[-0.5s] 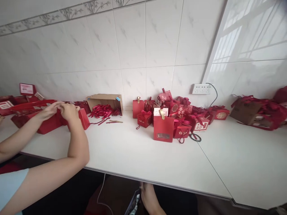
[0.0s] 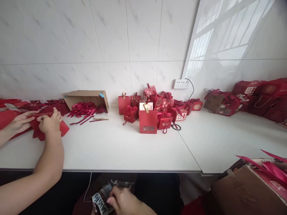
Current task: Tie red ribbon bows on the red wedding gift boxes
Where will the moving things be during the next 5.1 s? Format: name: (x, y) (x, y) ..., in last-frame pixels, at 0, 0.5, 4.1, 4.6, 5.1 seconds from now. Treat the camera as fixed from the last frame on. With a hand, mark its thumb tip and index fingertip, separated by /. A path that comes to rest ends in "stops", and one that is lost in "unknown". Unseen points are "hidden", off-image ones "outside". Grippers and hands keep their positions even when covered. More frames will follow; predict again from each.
red gift box with ribbon and gold emblem: (130, 114) (130, 114) (130, 114) (130, 113) (125, 118)
printed plastic snack bag: (107, 196) (95, 190) hidden hidden hidden
right hand: (108, 202)/(109, 197) (97, 201)/(99, 194) unknown

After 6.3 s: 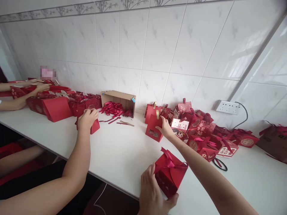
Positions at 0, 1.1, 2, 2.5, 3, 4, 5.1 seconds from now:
red gift box with ribbon and gold emblem: (170, 173) (187, 174) (196, 176) (186, 149) (189, 151) stops
red window gift bag with gold ribbon: (155, 127) (152, 119) stops
left hand: (173, 191)/(155, 164) (180, 202)/(177, 184) (193, 162)/(194, 156) (178, 146)/(178, 138) (180, 147)/(184, 140) (181, 147)/(176, 151) (180, 148)/(176, 146)
right hand: (157, 125)/(161, 116) (203, 178)/(201, 153) (193, 146)/(192, 144) (204, 149)/(199, 145) (194, 152)/(197, 156) (198, 145)/(202, 159) (197, 145)/(202, 158)

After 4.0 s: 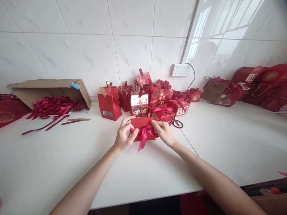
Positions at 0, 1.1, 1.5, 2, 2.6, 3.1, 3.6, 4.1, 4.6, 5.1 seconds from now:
red gift box with ribbon and gold emblem: (144, 130) (144, 130) (141, 131) (137, 126) (140, 129) (141, 129) (139, 128) (141, 132) (141, 130) (142, 132)
left hand: (137, 128)/(133, 134) (135, 130)/(131, 129) (140, 132)/(137, 120) (137, 124)/(126, 114) (141, 127)/(132, 119) (141, 128)/(134, 119) unknown
right hand: (152, 120)/(158, 131) (152, 120)/(158, 130) (149, 123)/(153, 134) (145, 140)/(152, 142) (134, 147)/(138, 155) (133, 153)/(137, 160) (152, 126)/(158, 129) (146, 133)/(153, 137) (147, 130)/(149, 133) (146, 132)/(150, 135)

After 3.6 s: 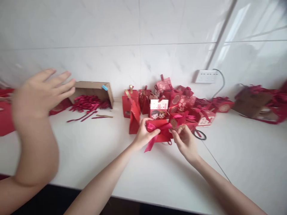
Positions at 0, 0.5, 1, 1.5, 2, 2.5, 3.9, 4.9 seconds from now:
red gift box with ribbon and gold emblem: (159, 131) (160, 136) (160, 134) (161, 136) (160, 137) (160, 135) (159, 144) (159, 143)
right hand: (173, 131)/(179, 136) (165, 137)/(172, 143) (166, 134)/(168, 138) (166, 136)/(169, 140) (165, 138)/(169, 140) (169, 132)/(170, 140) (209, 112)/(207, 120) (170, 133)/(177, 139)

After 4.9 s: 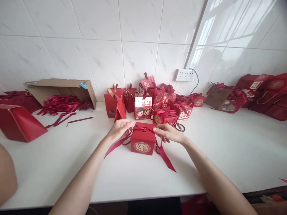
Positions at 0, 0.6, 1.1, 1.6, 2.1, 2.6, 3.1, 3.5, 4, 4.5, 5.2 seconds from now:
red gift box with ribbon and gold emblem: (143, 140) (143, 141) (143, 142) (143, 141) (144, 142) (143, 143) (142, 147) (141, 151) (142, 153) (144, 145) (149, 175)
left hand: (134, 122)/(130, 130) (135, 132)/(128, 136) (134, 132)/(126, 134) (130, 131)/(125, 136) (134, 137)/(129, 141) (133, 138)/(127, 144) (110, 150)/(103, 153) (116, 105)/(118, 111) (133, 87)/(145, 88) (139, 131)/(131, 133) (135, 166)/(124, 173)
right hand: (153, 129)/(160, 134) (153, 134)/(163, 138) (155, 134)/(164, 137) (154, 137)/(162, 141) (155, 139)/(163, 142) (154, 141)/(161, 143) (168, 133)/(167, 135) (167, 103)/(163, 108) (168, 89)/(150, 95) (153, 127)/(160, 131) (167, 162)/(173, 168)

